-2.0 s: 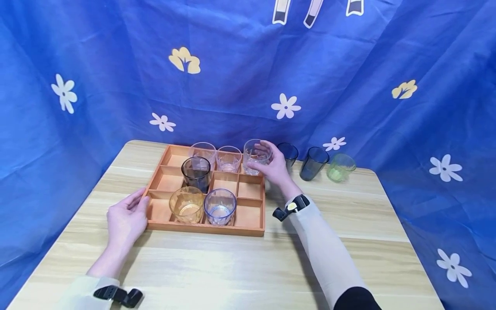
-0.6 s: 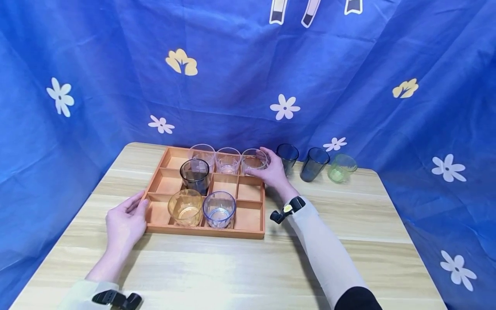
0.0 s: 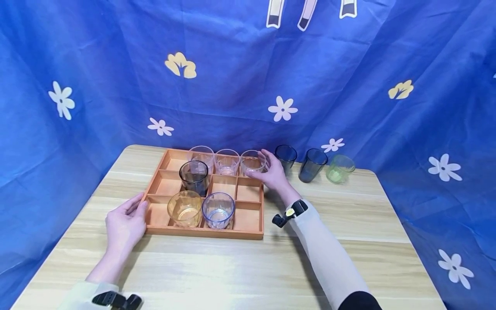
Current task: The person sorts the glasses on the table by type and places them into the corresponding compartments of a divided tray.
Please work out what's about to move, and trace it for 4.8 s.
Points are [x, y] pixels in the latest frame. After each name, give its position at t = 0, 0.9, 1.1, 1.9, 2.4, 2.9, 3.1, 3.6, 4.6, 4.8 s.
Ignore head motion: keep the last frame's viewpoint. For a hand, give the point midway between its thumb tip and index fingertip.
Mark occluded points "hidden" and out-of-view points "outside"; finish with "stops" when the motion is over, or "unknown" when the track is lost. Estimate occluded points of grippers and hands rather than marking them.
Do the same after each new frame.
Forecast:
tall dark gray glass: [284, 159] [284, 159] [284, 159] [284, 159] [284, 159] [282, 162] [282, 162] [282, 162] [285, 169] [286, 171]
right hand: [241, 161] [262, 170] [269, 171] [279, 164] [276, 159] [270, 156] [268, 156] [267, 157] [270, 162] [271, 163]

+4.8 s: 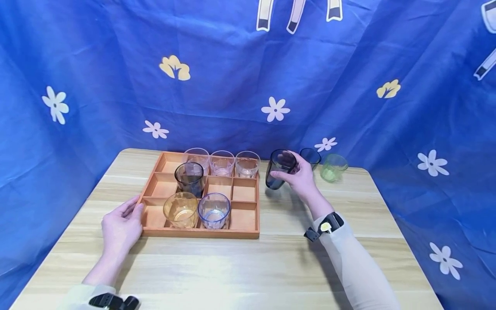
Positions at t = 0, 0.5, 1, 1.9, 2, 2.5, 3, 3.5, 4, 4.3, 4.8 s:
tall dark gray glass: [279, 169] [280, 168] [268, 168] [232, 169] [229, 171] [222, 173] [221, 177] [220, 179] stops
right hand: [265, 162] [265, 161] [252, 162] [214, 164] [211, 165] [203, 168] [201, 174] [200, 179] stops

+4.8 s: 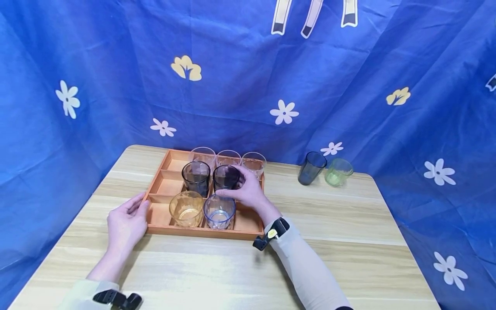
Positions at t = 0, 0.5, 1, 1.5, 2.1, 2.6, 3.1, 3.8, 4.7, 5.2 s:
right hand: [208, 180] [219, 179] [237, 180] [258, 181] [285, 180] [302, 179] [312, 172] [306, 165] [300, 160] [298, 161]

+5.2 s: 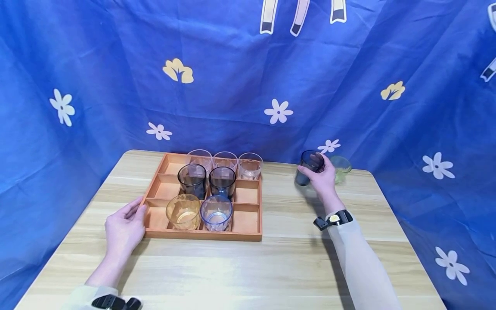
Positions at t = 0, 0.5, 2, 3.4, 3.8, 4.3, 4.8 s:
tall dark gray glass: [309, 168] [301, 170] [263, 177] [251, 185] stops
right hand: [295, 160] [286, 162] [245, 170] [231, 181] [231, 183] [236, 184] [249, 185]

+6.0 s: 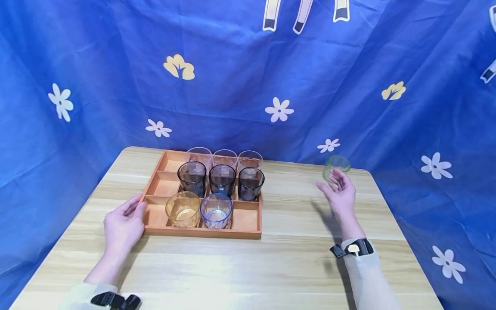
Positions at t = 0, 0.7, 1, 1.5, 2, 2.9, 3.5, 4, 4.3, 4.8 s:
short green glass: [336, 169] [336, 169] [336, 169] [335, 170] [335, 171] [327, 175] [309, 178] [292, 185] [283, 190] [270, 196]
right hand: [314, 176] [333, 173] [330, 171] [327, 165] [327, 166] [315, 169] [295, 174] [277, 183] [268, 187] [255, 194]

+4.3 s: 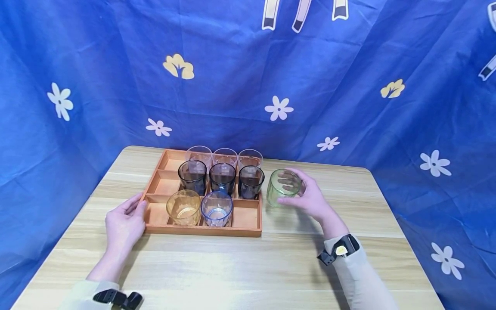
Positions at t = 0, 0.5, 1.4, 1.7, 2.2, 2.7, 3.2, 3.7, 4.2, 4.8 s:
short green glass: [283, 188] [271, 194] [256, 206] [250, 209] stops
right hand: [268, 186] [255, 192] [240, 204] [234, 208] [233, 211] [234, 211] [233, 212] [235, 211] [239, 209] [247, 207]

